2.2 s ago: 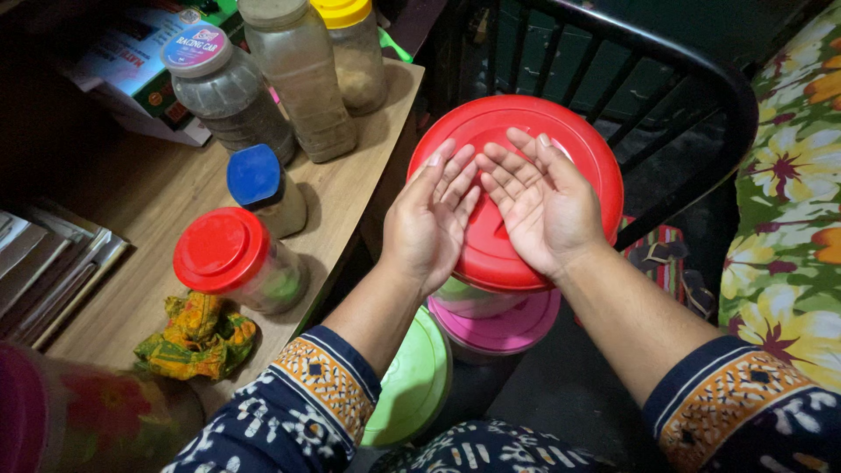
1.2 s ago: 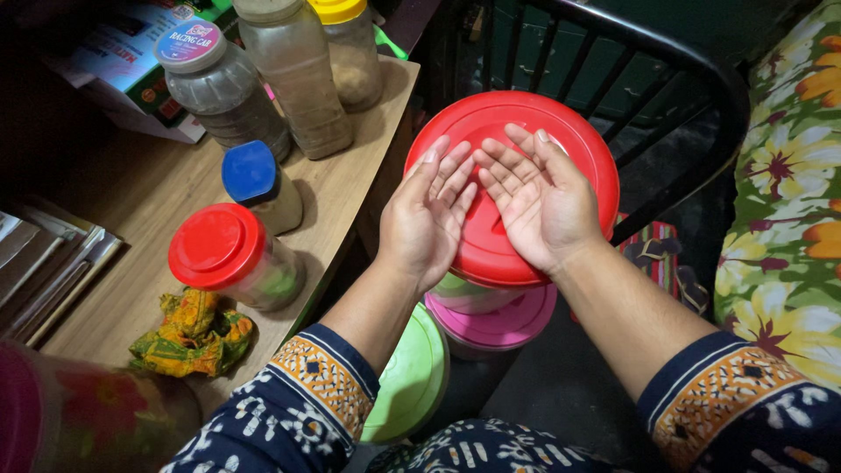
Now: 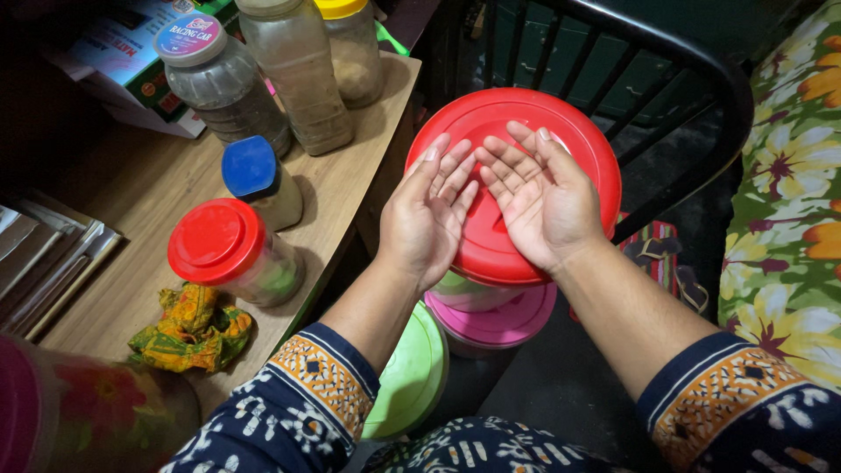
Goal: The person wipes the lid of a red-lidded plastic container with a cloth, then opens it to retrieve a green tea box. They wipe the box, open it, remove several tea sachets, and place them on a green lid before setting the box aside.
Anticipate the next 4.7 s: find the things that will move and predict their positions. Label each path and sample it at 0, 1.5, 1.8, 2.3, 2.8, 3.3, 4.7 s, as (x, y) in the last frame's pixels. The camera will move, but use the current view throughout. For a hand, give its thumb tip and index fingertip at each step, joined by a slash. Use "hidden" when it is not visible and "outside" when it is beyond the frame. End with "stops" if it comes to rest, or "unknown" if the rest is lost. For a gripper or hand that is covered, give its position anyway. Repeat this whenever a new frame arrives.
yellow-green patterned cloth: (192, 332) (192, 332) (192, 332) (192, 332) (192, 332) (192, 332) (362, 318)
left hand: (426, 153)/(449, 134) (435, 157)/(455, 137) (437, 159)/(457, 138) (488, 182)/(482, 143) (466, 246)/(463, 199) (270, 318)/(249, 297) (306, 295)/(268, 286)
right hand: (549, 134)/(513, 129) (550, 135)/(514, 130) (549, 138)/(515, 132) (535, 147)/(514, 134) (469, 203)/(462, 179) (322, 295)/(313, 276) (369, 311)/(357, 290)

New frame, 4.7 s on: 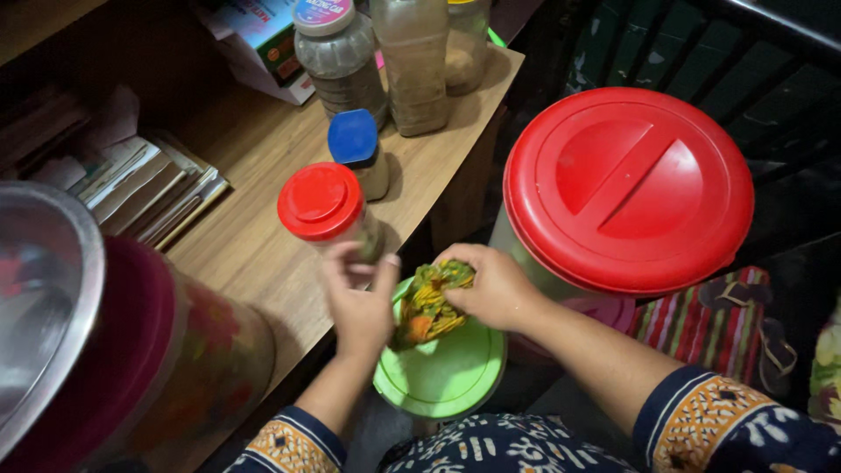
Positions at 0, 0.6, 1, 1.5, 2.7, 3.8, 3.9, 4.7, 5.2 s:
yellow-green patterned cloth: (431, 301) (448, 281) (445, 263) (445, 275) (583, 204) (785, 192) (775, 192) (778, 191) (786, 195)
small clear jar with red lid: (331, 217) (360, 224) (424, 181) (414, 129) stops
large plastic container with red lid: (620, 201) (620, 201) (620, 201) (620, 201) (620, 201) (654, 235) (654, 234) (639, 238) (644, 231)
left hand: (390, 267)/(358, 251) (394, 246)/(327, 214) (450, 210)/(385, 169) (441, 155)/(375, 134) (557, 174)/(536, 139) (593, 206)/(560, 176) (601, 190)/(578, 168) (581, 190)/(558, 216) (594, 179)/(557, 203)
right hand: (449, 295)/(441, 273) (465, 264)/(457, 235) (463, 257)/(467, 202) (471, 268)/(463, 209) (584, 252)/(623, 204) (783, 197)/(837, 171) (764, 202)/(826, 175) (740, 213)/(796, 193) (747, 211)/(804, 204)

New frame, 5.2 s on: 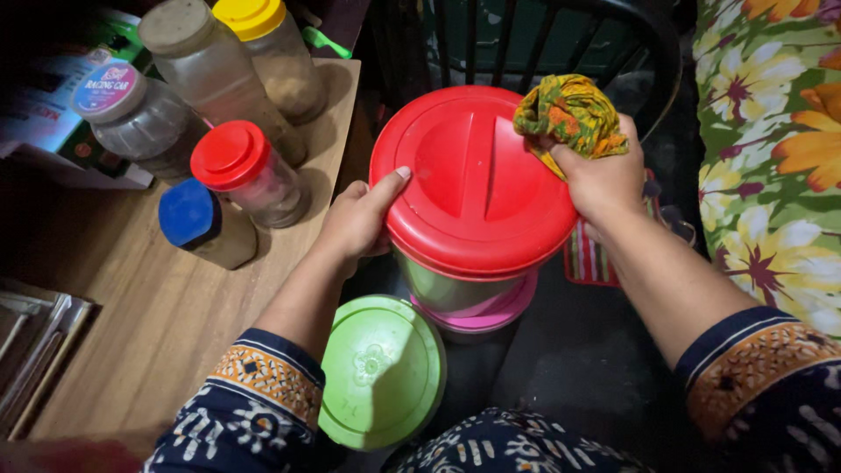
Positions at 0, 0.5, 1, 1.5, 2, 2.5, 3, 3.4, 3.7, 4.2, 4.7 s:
yellow-green patterned cloth: (569, 118) (572, 95) (569, 97) (565, 108) (557, 114) (578, 112) (584, 125) (583, 127) (551, 105) (536, 99) (511, 128)
large plastic container with red lid: (473, 194) (478, 192) (481, 195) (476, 203) (473, 203) (479, 199) (485, 208) (484, 220) (500, 248) (495, 246) (483, 211)
left hand: (403, 168)/(393, 199) (406, 144)/(386, 155) (402, 130)/(413, 146) (404, 143)/(398, 145) (399, 146)/(401, 145) (405, 147)/(413, 160) (407, 161)/(421, 162) (415, 155)/(427, 164) (431, 177)/(431, 167) (434, 169)/(439, 163) (400, 149)/(414, 142)
right hand: (546, 143)/(584, 121) (549, 121)/(592, 93) (551, 119)/(585, 95) (544, 137)/(582, 109) (538, 142)/(578, 114) (556, 133)/(543, 139) (565, 148)/(557, 138) (567, 148)/(557, 132) (533, 132)/(527, 117) (523, 130)/(529, 93) (516, 165)/(527, 86)

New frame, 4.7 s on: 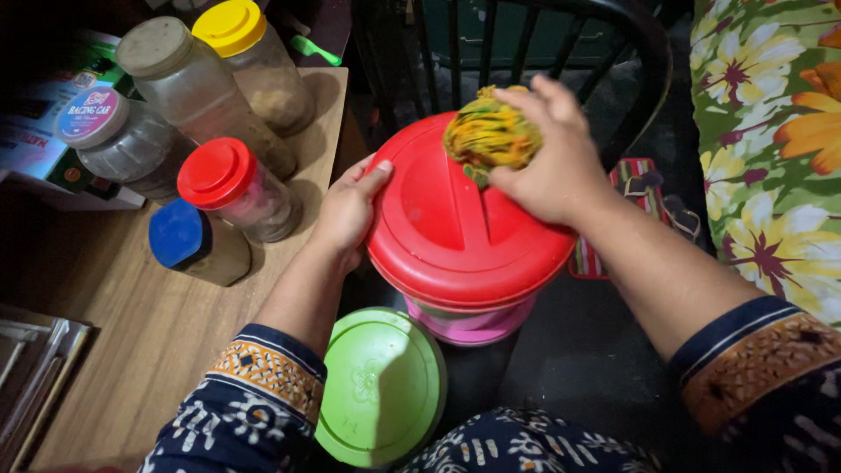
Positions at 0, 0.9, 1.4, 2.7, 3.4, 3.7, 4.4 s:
yellow-green patterned cloth: (491, 135) (411, 148) (411, 163) (367, 147) (400, 193) (423, 233) (386, 198)
left hand: (381, 162)/(395, 153) (339, 157)/(381, 150) (341, 163)/(384, 155) (372, 190)/(357, 155) (425, 233)/(391, 183) (437, 270)/(404, 236) (418, 255)/(380, 198)
right hand: (499, 173)/(504, 92) (409, 187)/(410, 111) (434, 174)/(396, 125) (449, 174)/(445, 172) (455, 175)/(450, 171) (449, 180)/(447, 175) (444, 184)/(443, 177)

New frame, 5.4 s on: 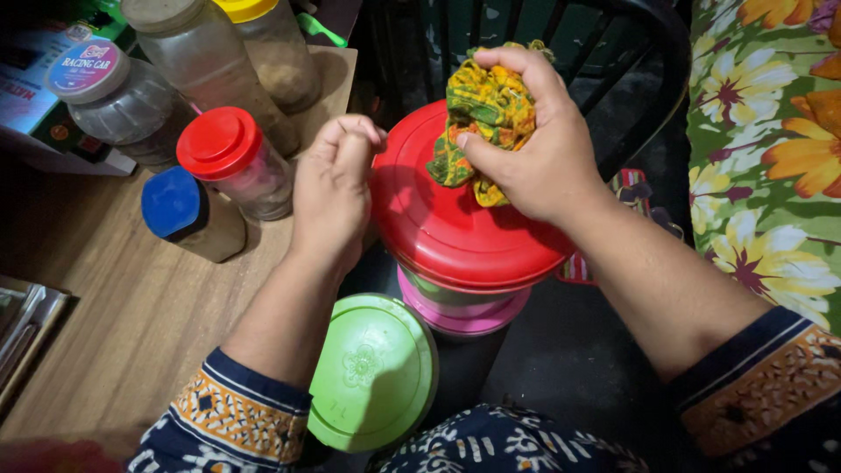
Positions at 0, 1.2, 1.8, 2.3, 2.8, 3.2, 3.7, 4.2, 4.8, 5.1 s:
yellow-green patterned cloth: (489, 121) (444, 162) (531, 82) (442, 179) (452, 160) (396, 137) (480, 78) (473, 217) (440, 197) (473, 204)
large plastic container with red lid: (473, 204) (473, 204) (484, 199) (489, 196) (488, 195) (491, 193) (485, 196) stops
left hand: (361, 129)/(375, 136) (388, 164)/(381, 157) (415, 183)/(387, 155) (406, 179)/(397, 159) (408, 181)/(398, 164) (409, 183)/(395, 161) (402, 181)/(391, 157) (388, 180)/(381, 151) stops
right hand: (462, 136)/(482, 62) (414, 218)/(418, 148) (514, 119)/(511, 63) (461, 202)/(449, 161) (476, 190)/(458, 151) (409, 172)/(395, 126) (460, 101)/(492, 46) (500, 252)/(464, 236) (430, 250)/(417, 212) (492, 258)/(452, 236)

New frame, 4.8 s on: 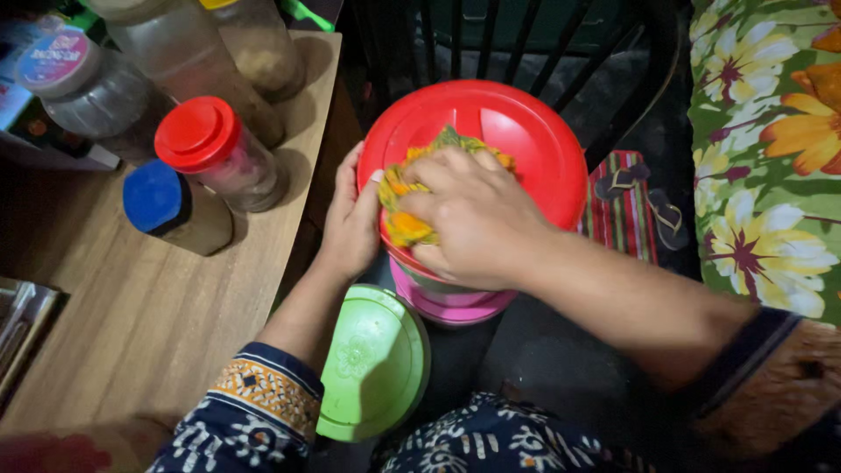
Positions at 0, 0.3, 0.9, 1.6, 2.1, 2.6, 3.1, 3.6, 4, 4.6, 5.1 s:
yellow-green patterned cloth: (427, 193) (461, 200) (456, 195) (506, 112) (496, 185) (474, 191) (536, 135) (570, 127) (604, 142) (543, 157) (577, 141)
large plastic container with red lid: (470, 192) (470, 189) (474, 194) (471, 197) (481, 197) (481, 197) (478, 196) (479, 200) (472, 196) (470, 218) (492, 222)
left hand: (375, 175)/(369, 144) (374, 175)/(368, 144) (379, 176)/(375, 146) (378, 178)/(374, 146) (382, 176)/(381, 144) (385, 173)/(382, 143) (393, 169)/(374, 144) (404, 183)/(398, 165) (411, 229)/(377, 166) (468, 248)/(409, 230) (491, 266)/(439, 240)
right hand: (418, 248)/(404, 209) (482, 255)/(441, 233) (469, 247)/(434, 229) (502, 130)/(515, 86) (505, 255)/(476, 263) (465, 263)/(430, 223) (514, 191)/(504, 143) (537, 161)/(567, 93) (558, 174)/(607, 118) (541, 167)/(549, 127) (565, 138)/(572, 110)

